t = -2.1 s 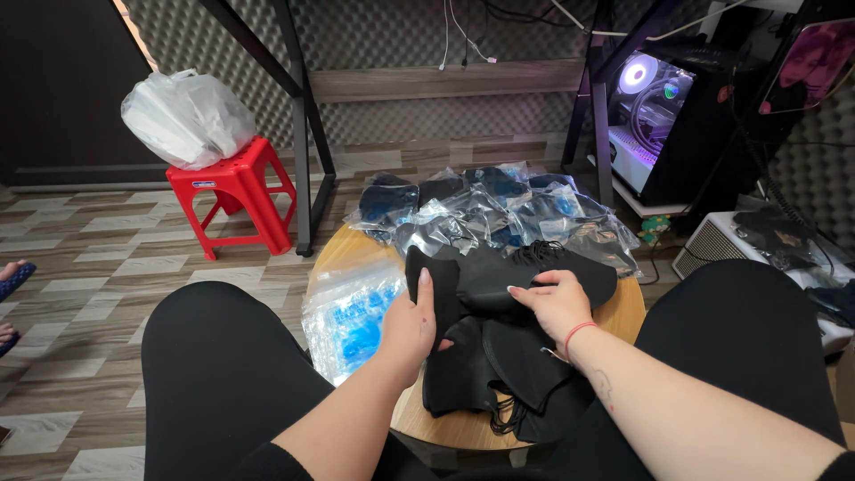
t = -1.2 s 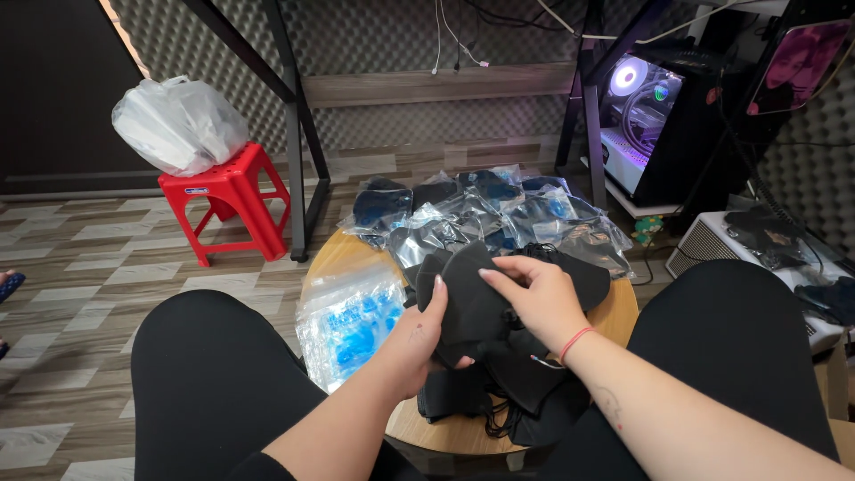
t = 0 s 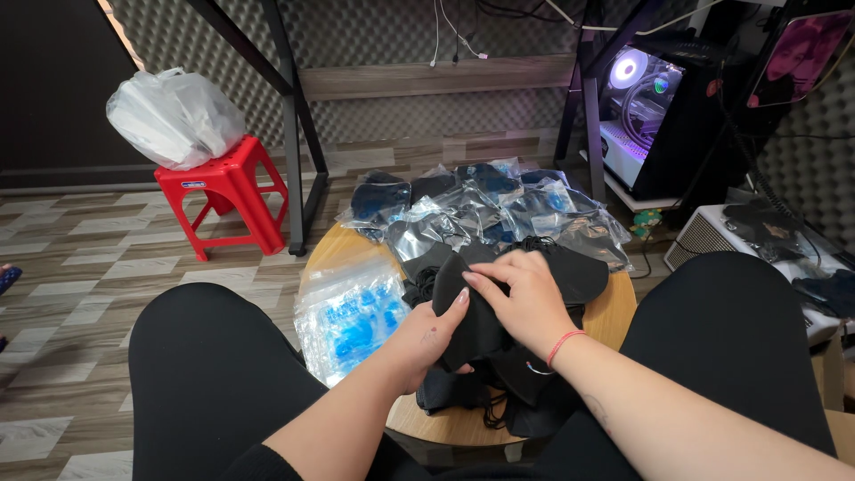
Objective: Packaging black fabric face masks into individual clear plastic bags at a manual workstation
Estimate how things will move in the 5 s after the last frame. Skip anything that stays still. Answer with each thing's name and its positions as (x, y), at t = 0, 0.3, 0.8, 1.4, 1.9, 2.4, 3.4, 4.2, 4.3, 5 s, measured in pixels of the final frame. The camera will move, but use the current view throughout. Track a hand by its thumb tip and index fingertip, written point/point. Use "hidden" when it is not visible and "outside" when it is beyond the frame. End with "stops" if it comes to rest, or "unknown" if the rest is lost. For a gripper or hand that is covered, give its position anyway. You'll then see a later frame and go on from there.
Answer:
stack of black fabric masks: (464, 307) (462, 316) (457, 303) (411, 281) (416, 282) (418, 284) stops
black fabric mask: hidden hidden hidden (510, 355) (510, 355) (510, 355) (510, 354) (514, 344) (509, 341) (497, 308)
left hand: (468, 289)/(482, 318) (479, 303)/(481, 332) (463, 283)/(461, 319) (384, 264)/(394, 301) (391, 265)/(395, 301) (394, 264)/(399, 301) (397, 266)/(398, 299) (397, 266)/(398, 300) (398, 265)/(399, 300) (401, 263)/(405, 299)
right hand: (472, 279)/(468, 268) (454, 296)/(439, 270) (464, 293)/(462, 255) (494, 345)/(502, 297) (493, 347)/(506, 297) (492, 347)/(507, 296) (499, 345)/(513, 309) (513, 301)/(523, 290) (513, 298)/(524, 298) (491, 292)/(491, 292)

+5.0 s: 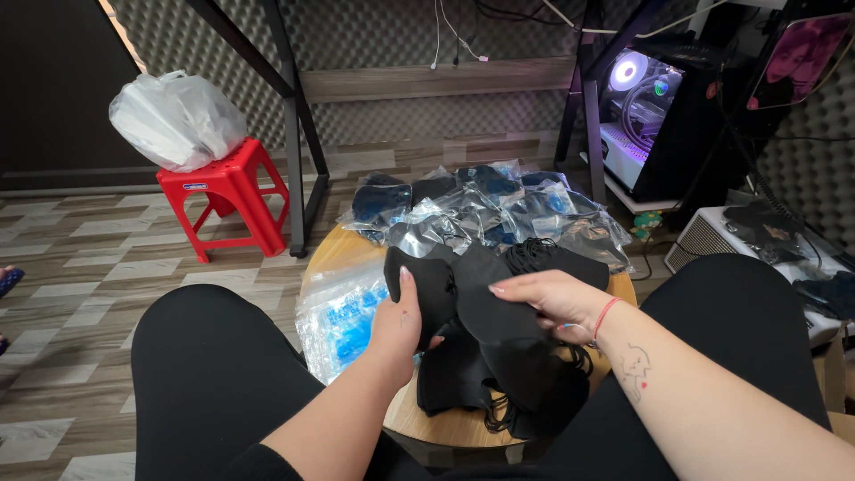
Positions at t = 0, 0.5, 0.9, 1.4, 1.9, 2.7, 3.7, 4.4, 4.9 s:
stack of black fabric masks: (423, 286) (434, 283) (455, 303) (466, 306) (463, 305) (459, 294) (456, 291) (450, 288) (424, 277)
black fabric mask: (497, 310) (475, 297) (473, 305) (471, 306) hidden hidden hidden hidden hidden
left hand: (402, 265)/(406, 301) (437, 264)/(471, 303) (471, 269)/(477, 304) (483, 291)/(481, 313) (473, 298)/(474, 321) (468, 302)/(462, 319) (461, 296)/(453, 304) (455, 283)/(451, 304) (406, 260)/(408, 291)
right hand: (491, 294)/(491, 294) (483, 275)/(489, 263) (479, 272)/(475, 258) (478, 277)/(474, 266) (468, 283)/(477, 272) (441, 288)/(457, 274) (443, 283)/(456, 265) (461, 278)/(465, 271) (497, 355)/(511, 317)

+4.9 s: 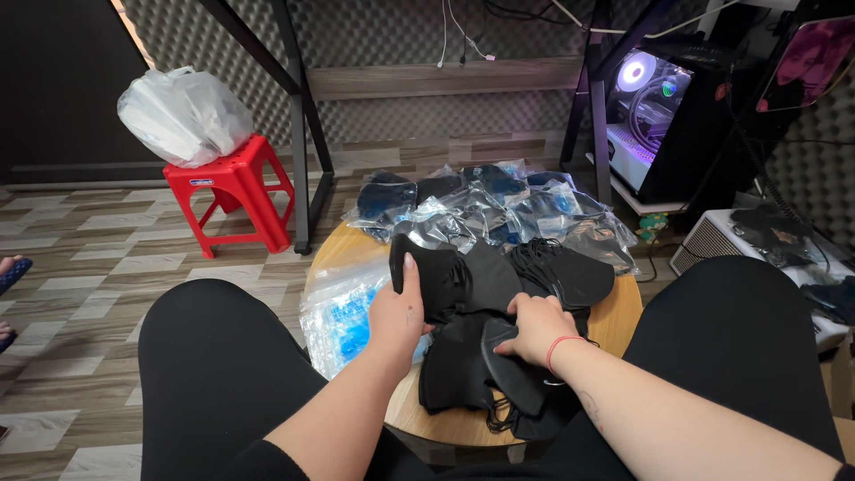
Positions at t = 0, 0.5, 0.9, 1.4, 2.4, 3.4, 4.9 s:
stack of black fabric masks: (427, 274) (421, 273) (425, 278) (440, 286) (466, 307) (464, 294) (464, 293)
black fabric mask: (513, 361) (514, 332) (479, 282) (474, 297) (472, 307) hidden hidden
left hand: (409, 256)/(411, 288) (402, 253)/(408, 284) (422, 246)/(431, 292) (450, 249)/(469, 297) (483, 293)/(484, 314) (471, 308)/(463, 320) (472, 303)/(463, 326)
right hand: (499, 352)/(513, 315) (502, 294)/(510, 293) (502, 256)/(499, 253) (490, 263)/(483, 252) (480, 279)/(475, 267) (446, 291)/(466, 259) (449, 289)/(465, 250)

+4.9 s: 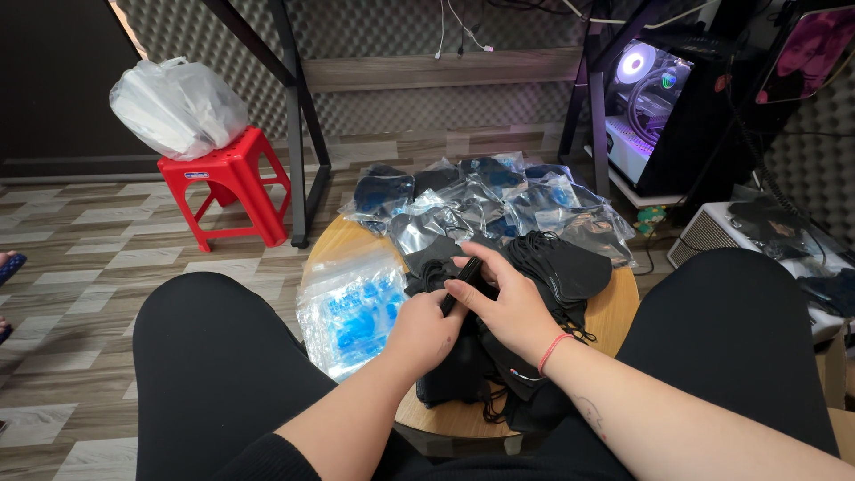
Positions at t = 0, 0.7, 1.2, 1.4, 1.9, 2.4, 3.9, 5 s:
stack of black fabric masks: (462, 286) (453, 283) (394, 273) (401, 273) (408, 273) (416, 274) (459, 299) (440, 277)
black fabric mask: hidden hidden (511, 352) (511, 352) (512, 338) (500, 272) (466, 299) hidden
left hand: (470, 296)/(462, 318) (461, 278)/(458, 313) (380, 250)/(391, 298) (384, 251)/(389, 298) (389, 254)/(392, 303) (402, 248)/(405, 295) (478, 285)/(472, 303) (418, 247)/(423, 292)
right hand: (448, 282)/(463, 242) (460, 270)/(459, 231) (487, 360)/(499, 309) (488, 360)/(501, 303) (497, 335)/(511, 296) (505, 242)/(517, 247) (477, 263)/(472, 253) (483, 293)/(484, 285)

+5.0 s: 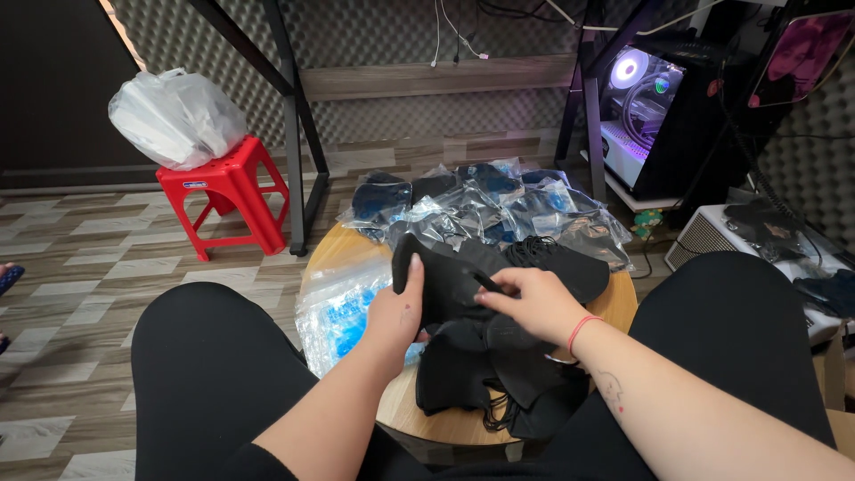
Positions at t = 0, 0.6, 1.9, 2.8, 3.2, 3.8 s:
stack of black fabric masks: (440, 283) (425, 277) (429, 277) (455, 301) (464, 304) (460, 311)
black fabric mask: (521, 361) (513, 359) (479, 288) (471, 301) (469, 304) hidden
left hand: (417, 254)/(423, 298) (404, 260)/(408, 304) (446, 257)/(446, 300) (479, 281)/(475, 305) (481, 296)/(480, 315) (479, 303)/(477, 332)
right hand: (482, 299)/(483, 290) (497, 370)/(507, 316) (492, 259)/(502, 251) (478, 275)/(474, 259) (474, 277)/(472, 261) (453, 290)/(439, 269)

